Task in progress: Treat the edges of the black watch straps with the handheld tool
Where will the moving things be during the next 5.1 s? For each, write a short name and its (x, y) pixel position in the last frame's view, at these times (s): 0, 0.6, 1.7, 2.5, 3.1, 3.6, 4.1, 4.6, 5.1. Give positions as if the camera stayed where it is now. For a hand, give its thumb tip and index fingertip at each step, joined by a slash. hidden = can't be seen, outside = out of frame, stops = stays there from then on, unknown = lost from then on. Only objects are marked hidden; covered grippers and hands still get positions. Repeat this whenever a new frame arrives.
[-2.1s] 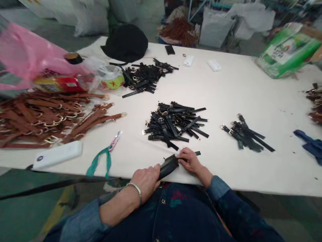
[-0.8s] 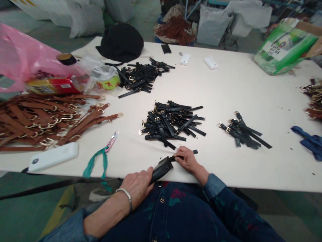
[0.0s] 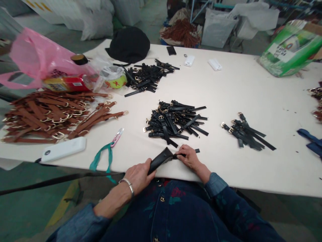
black corded handheld trimmer: (157, 163) (156, 162) (156, 161) (150, 159) (154, 163) (156, 163) (157, 163) (159, 163) (159, 166)
black buckled watch strap: (184, 154) (184, 154) (183, 156) (183, 155) (192, 161) (201, 155) (247, 123) (253, 109) (253, 109)
left hand: (155, 171)/(151, 167) (155, 169)/(151, 166) (155, 168)/(151, 165) (149, 166)/(145, 164) (154, 170)/(150, 167) unknown
right hand: (178, 156)/(175, 155) (178, 156)/(175, 154) (179, 160)/(178, 155) (183, 151)/(182, 160) (191, 151)/(184, 155) (200, 147)/(194, 156) (234, 132)/(241, 124) (231, 123)/(234, 114) (187, 132)/(186, 128)

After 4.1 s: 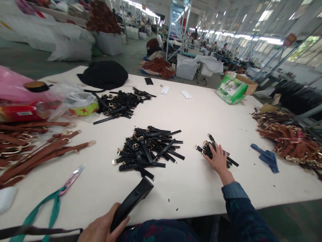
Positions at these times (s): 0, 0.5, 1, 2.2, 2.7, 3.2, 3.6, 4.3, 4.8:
black corded handheld trimmer: (128, 207) (130, 207) (129, 212) (150, 201) (149, 205) (154, 200) (153, 201) (154, 196) (154, 204)
black buckled watch strap: (215, 145) (218, 131) stops
black buckled watch strap: hidden hidden (171, 156) (181, 192) (181, 192) (181, 193) stops
right hand: (207, 154)/(211, 146) (204, 145)/(205, 137) (164, 160)/(162, 156) (172, 195)/(172, 187) (173, 194)/(172, 188) (172, 195)/(172, 184) (173, 194)/(171, 189) stops

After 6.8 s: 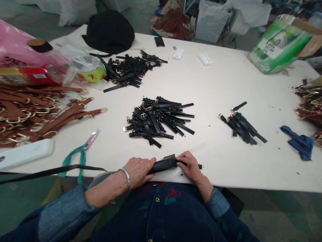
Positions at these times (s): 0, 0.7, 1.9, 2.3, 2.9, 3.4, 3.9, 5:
black corded handheld trimmer: (161, 166) (158, 167) (150, 168) (148, 169) (142, 168) (136, 169) (139, 170) (145, 174)
black buckled watch strap: (187, 164) (186, 164) (181, 160) (181, 161) (177, 158) (194, 185) (173, 169) (177, 160)
left hand: (153, 174)/(152, 167) (151, 176)/(151, 169) (145, 177)/(142, 172) (142, 178)/(140, 174) (137, 178)/(133, 174) (132, 180)/(128, 178) (135, 180)/(130, 178) (141, 182)/(138, 180)
right hand: (178, 164)/(175, 159) (178, 164)/(175, 159) (175, 164)/(173, 157) (176, 164)/(175, 159) (174, 161)/(171, 156) (192, 190)/(187, 188) (172, 173)/(168, 168) (169, 164)/(169, 165)

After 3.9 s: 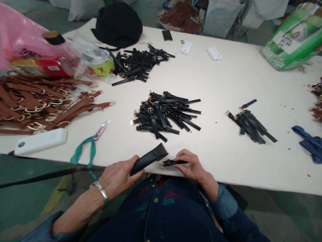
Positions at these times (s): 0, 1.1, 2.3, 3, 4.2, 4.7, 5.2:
black corded handheld trimmer: (146, 161) (151, 165) (151, 165) (162, 159) (163, 157) stops
black buckled watch strap: (179, 162) (182, 153) (182, 153) (185, 151) (187, 153) stops
left hand: (142, 170)/(137, 167) (148, 173)/(144, 170) (148, 173)/(143, 170) (158, 166)/(154, 162) (160, 164)/(156, 158) stops
right hand: (178, 165)/(174, 161) (175, 157)/(174, 158) (176, 155)/(175, 156) (179, 151)/(175, 150) (180, 157)/(177, 152) stops

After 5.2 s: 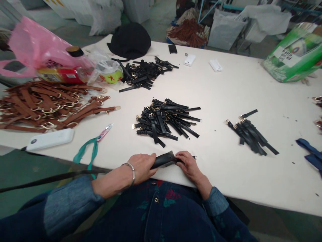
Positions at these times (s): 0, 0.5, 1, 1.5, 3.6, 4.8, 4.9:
black corded handheld trimmer: (160, 161) (154, 162) (149, 166) (148, 167) (138, 171) (155, 167) (155, 166)
black buckled watch strap: (182, 159) (180, 160) (179, 160) (179, 160) (238, 113) stops
left hand: (157, 168)/(154, 163) (151, 170)/(148, 164) (146, 173)/(142, 168) (144, 175)/(140, 171) (134, 179)/(133, 175) (151, 174)/(149, 169) (152, 174)/(149, 169)

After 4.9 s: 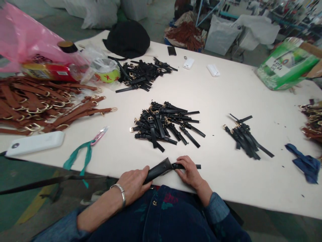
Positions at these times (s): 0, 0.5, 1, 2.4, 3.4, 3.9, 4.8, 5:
black corded handheld trimmer: (155, 172) (156, 172) (155, 173) (156, 175) (159, 172) (159, 171) (160, 169) (162, 167)
left hand: (152, 181)/(148, 175) (152, 181)/(149, 175) (151, 182)/(148, 176) (153, 185)/(149, 179) (156, 181)/(152, 174) (156, 179)/(151, 173) (156, 178)/(152, 172) (158, 175)/(154, 170)
right hand: (178, 170)/(176, 164) (179, 171)/(176, 164) (182, 173)/(179, 167) (179, 169)/(178, 171) (177, 164)/(176, 165) (181, 167)/(179, 159) (182, 170)/(180, 162) (182, 170)/(180, 162)

